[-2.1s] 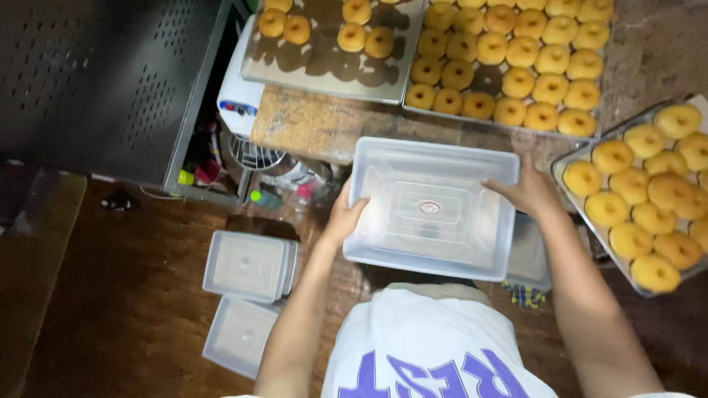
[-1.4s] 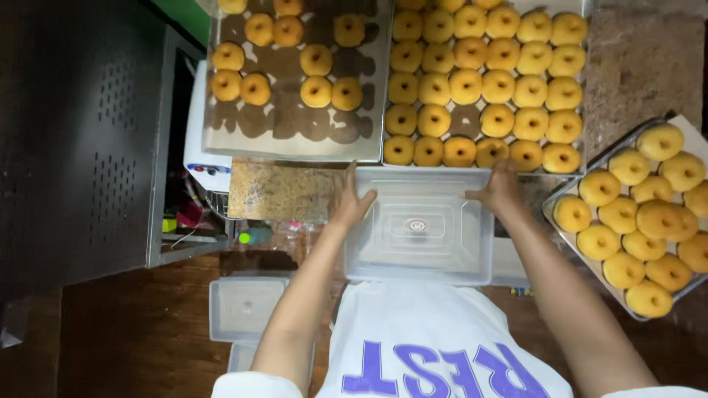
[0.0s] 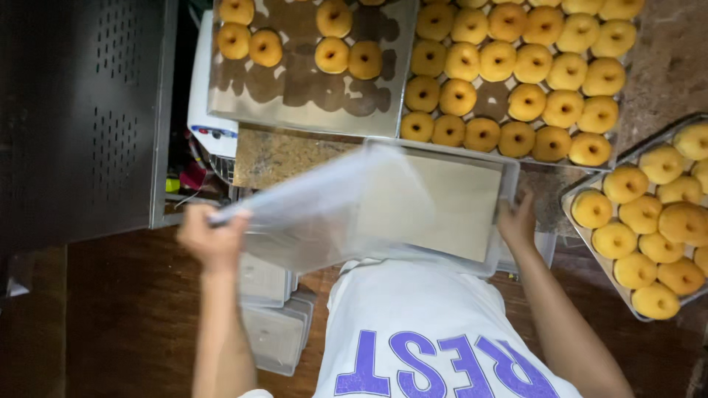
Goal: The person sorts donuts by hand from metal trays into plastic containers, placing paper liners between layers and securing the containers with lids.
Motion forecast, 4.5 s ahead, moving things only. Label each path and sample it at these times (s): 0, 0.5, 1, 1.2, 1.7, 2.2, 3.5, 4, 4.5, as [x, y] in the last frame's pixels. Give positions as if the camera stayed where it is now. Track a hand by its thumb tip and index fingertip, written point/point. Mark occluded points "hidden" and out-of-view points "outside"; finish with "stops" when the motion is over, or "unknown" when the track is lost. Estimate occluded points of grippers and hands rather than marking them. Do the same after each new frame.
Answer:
clear plastic container with paper liner: [434, 207] [528, 218] [397, 205] [388, 201] [390, 200] [384, 194] stops
clear plastic lid with round sticker: [326, 210] [342, 212] hidden hidden hidden hidden hidden hidden hidden
golden donut: [233, 41] [233, 41] [233, 41] [233, 41] [233, 41] [225, 27] [328, 203] [331, 212] [331, 212]
golden donut: [265, 48] [265, 48] [265, 48] [265, 48] [265, 48] [260, 36] [359, 216] [359, 222] [359, 222]
golden donut: [332, 55] [332, 55] [332, 55] [332, 55] [332, 55] [332, 55] [394, 218] [389, 225] [391, 227]
golden donut: [365, 60] [365, 60] [365, 60] [365, 60] [365, 60] [362, 47] [433, 222] [429, 221] [426, 232]
left hand: [249, 211]/[221, 222] [307, 175]/[291, 167] [309, 148]/[309, 148] [329, 180]/[323, 172] [321, 180]/[322, 165] [262, 62]/[252, 34] [349, 232]/[356, 220] [306, 109]/[307, 107] outside
right hand: [505, 201]/[525, 188] [625, 233]/[623, 226] [464, 202]/[476, 197] [456, 187]/[461, 183] [455, 180]/[469, 169] [341, 91]/[338, 62] [397, 234]/[395, 228] [395, 243]/[400, 226] [338, 11]/outside

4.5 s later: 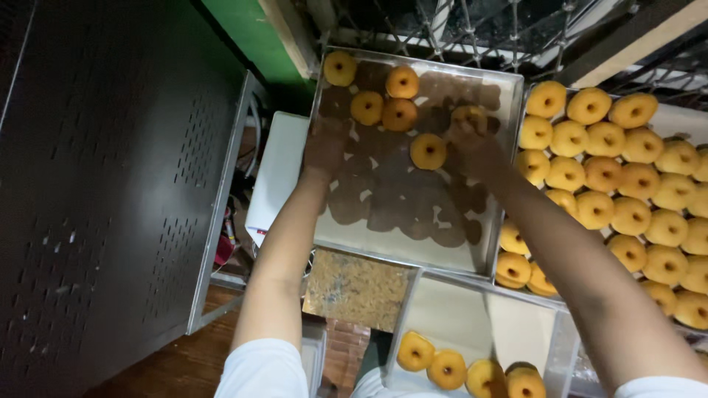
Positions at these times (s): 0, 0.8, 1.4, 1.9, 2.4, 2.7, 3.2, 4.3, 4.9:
golden donut: [323, 127] [321, 131] [375, 223] [441, 336] [418, 312] hidden hidden [418, 320] [422, 322]
golden donut: [366, 107] [366, 105] [362, 112] [466, 317] [457, 324] [466, 327] [466, 334] hidden [455, 332]
golden donut: [428, 150] [426, 149] [427, 144] [492, 326] [495, 339] [498, 340] [504, 348] hidden [494, 347]
golden donut: [469, 119] [461, 130] [458, 131] [520, 330] [528, 343] [531, 340] [530, 348] stops
golden donut: [513, 237] [513, 237] [513, 237] [513, 237] [513, 237] [513, 237] [513, 237] [437, 289] [430, 285]
golden donut: [549, 234] [549, 234] [549, 234] [549, 234] [549, 234] [549, 234] [547, 231] [473, 290] [463, 290]
left hand: [346, 141]/[344, 129] [375, 136]/[368, 109] [365, 129]/[363, 113] [468, 354]/[464, 325] [455, 358]/[455, 335] [467, 339]/[462, 314] [465, 348]/[465, 322] [454, 383]/[452, 351] [403, 334]/[404, 309]
right hand: [449, 160]/[444, 132] [439, 181]/[433, 152] [433, 169]/[436, 144] [498, 356]/[494, 333] [505, 372]/[498, 348] [522, 374]/[511, 344] [507, 267]/[526, 236] [445, 328]/[440, 304] [580, 359]/[591, 354]

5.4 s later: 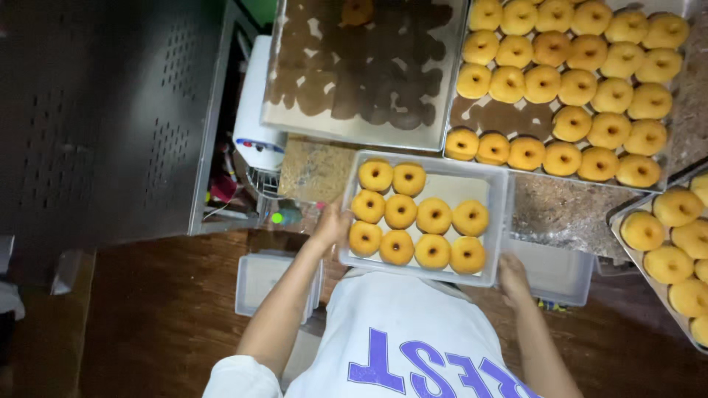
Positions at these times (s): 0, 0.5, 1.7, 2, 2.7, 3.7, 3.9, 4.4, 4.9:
clear plastic container with paper liner: [424, 218] [386, 211] [383, 221] [381, 219] [381, 217] [378, 222] stops
clear plastic lid with round sticker: [434, 227] hidden [384, 219] [383, 216] [381, 215] [375, 214] [374, 213] [374, 209] [381, 216]
golden donut: [364, 238] [340, 249] [339, 250] [338, 248] [339, 248] [326, 241] [326, 239] [326, 237] [331, 241]
golden donut: [396, 247] [372, 246] [371, 249] [371, 248] [372, 249] [359, 248] stops
golden donut: [433, 252] [406, 240] [404, 244] [405, 243] [404, 244] [392, 252] stops
golden donut: [467, 254] [438, 241] [436, 237] [437, 235] [432, 233] [418, 234] [416, 233] [413, 227] [426, 238]
golden donut: [367, 206] [334, 220] [333, 220] [333, 218] [333, 217] [325, 203] [326, 203] [325, 197] [332, 204]
golden donut: [399, 211] [365, 215] [364, 216] [365, 214] [365, 214] [357, 207] [356, 207] [356, 202] [365, 208]
golden donut: [434, 216] [398, 211] [396, 212] [397, 211] [396, 209] [389, 209] [387, 209] [388, 204] [396, 211]
golden donut: [470, 217] [432, 200] [431, 202] [431, 201] [430, 202] [426, 215] [426, 217] [427, 216] [432, 217]
golden donut: [375, 175] [332, 188] [330, 190] [331, 188] [331, 189] [334, 178] stops
golden donut: [408, 178] [363, 182] [360, 183] [361, 183] [361, 184] [363, 182] stops
left hand: [351, 218]/[354, 206] [321, 235]/[324, 224] [320, 216]/[318, 212] [318, 215]/[319, 213] [317, 207]/[320, 210] [318, 156]/[319, 168] [330, 153]/[327, 162] [342, 146]/[336, 159] [315, 229]/[317, 228]

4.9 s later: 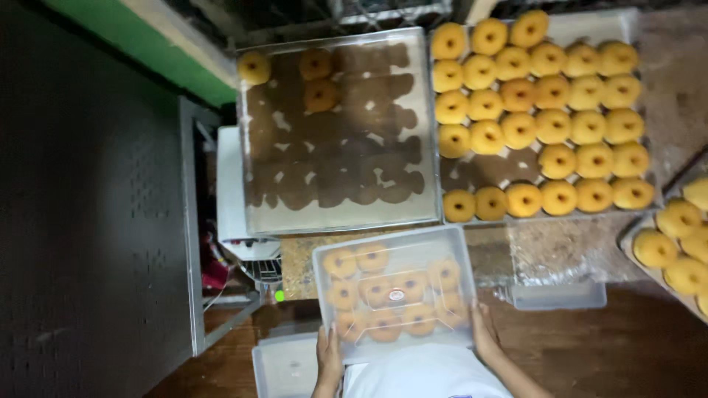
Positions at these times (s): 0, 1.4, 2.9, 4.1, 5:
clear plastic container with paper liner: [396, 296] outside outside outside outside
clear plastic lid with round sticker: [396, 294] outside outside outside outside
metal tray of piled donuts: [675, 245] [675, 245] [701, 254] outside outside
golden donut: [350, 326] [646, 96] [671, 36] hidden hidden
golden donut: [384, 324] [648, 133] [665, 70] hidden hidden
golden donut: [418, 320] [663, 175] [665, 104] hidden hidden
golden donut: [451, 312] [685, 222] [671, 139] hidden hidden
golden donut: [343, 294] [703, 76] outside hidden hidden
golden donut: [377, 290] outside outside hidden hidden
golden donut: [410, 285] outside outside hidden hidden
golden donut: [445, 275] outside outside hidden hidden
golden donut: [340, 262] outside outside hidden hidden
golden donut: [372, 256] outside outside hidden hidden
left hand: [334, 331]/[334, 325] [639, 122]/[613, 135] [646, 81]/[632, 61] [391, 220]/[384, 222] [419, 256]/[412, 236]
right hand: [476, 305]/[471, 309] outside outside unknown

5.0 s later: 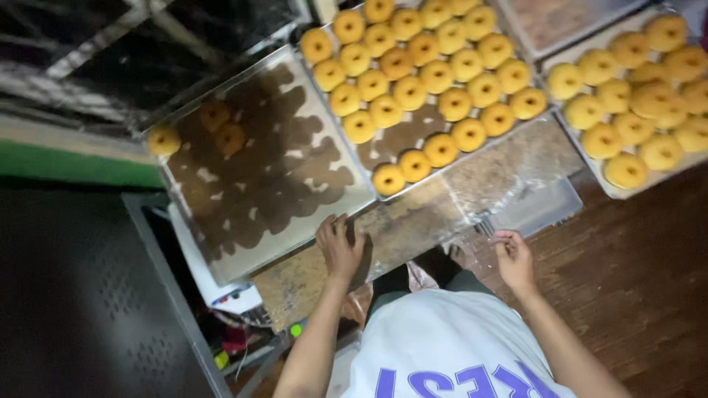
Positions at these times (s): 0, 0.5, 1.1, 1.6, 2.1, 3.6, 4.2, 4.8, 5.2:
bluish plastic container with paper liner: [537, 210] [537, 210] [528, 206] [546, 290] [494, 324] [366, 270] [386, 258] [456, 220] [369, 272]
bluish clear plastic lid: [537, 209] [537, 209] [527, 204] [545, 288] [491, 320] [363, 269] [257, 322] [323, 292] [342, 285]
left hand: [362, 239]/[348, 224] [401, 249]/[374, 236] [397, 246]/[373, 238] [474, 311]/[449, 294] [413, 362]/[408, 350] [325, 245]/[310, 247] [202, 368]/[195, 360] [290, 273]/[291, 270] [278, 272]/[264, 270]
right hand: [498, 246]/[498, 240] [536, 289]/[537, 291] [508, 237]/[509, 233] [594, 306]/[583, 289] [548, 280]/[541, 255] [391, 185]/[392, 188] [435, 225]/[438, 205] [512, 195]/[515, 188] [413, 235]/[416, 223]

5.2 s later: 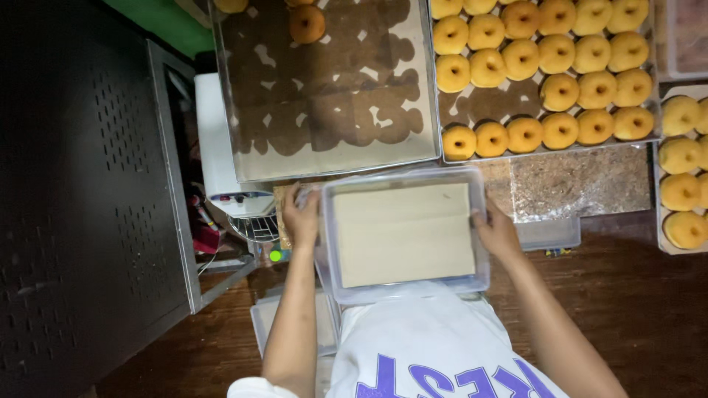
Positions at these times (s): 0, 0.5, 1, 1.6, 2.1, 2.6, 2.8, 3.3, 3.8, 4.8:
bluish plastic container with paper liner: [405, 234] [386, 226] [379, 225] stops
pale yellow donut: [230, 3] [230, 3] [230, 3] outside [249, 38] [325, 197] [316, 192] [313, 195] [323, 200] [330, 202]
dark orange donut: [306, 24] [306, 24] [306, 24] [296, 24] outside [375, 180] [372, 200] [392, 193] stops
dark orange donut: outside outside outside outside [283, 8] [362, 190] [358, 200] [350, 195] [356, 198] [356, 198]
left hand: [321, 199]/[304, 191] [310, 196]/[304, 177] [279, 139]/[273, 137] [245, 7]/outside [265, 58]/[234, 25] [335, 222]/[336, 205] [325, 215]/[329, 196] [356, 220]/[361, 207] [353, 232]/[350, 215] [513, 182]/[507, 150]
right hand: [475, 216]/[479, 205] [450, 201]/[451, 193] [418, 158]/[429, 137] outside/[301, 5] outside [370, 178]/[376, 164] [370, 203]/[378, 196] [391, 198]/[410, 180] [418, 213]/[433, 179] [554, 180]/[558, 149]

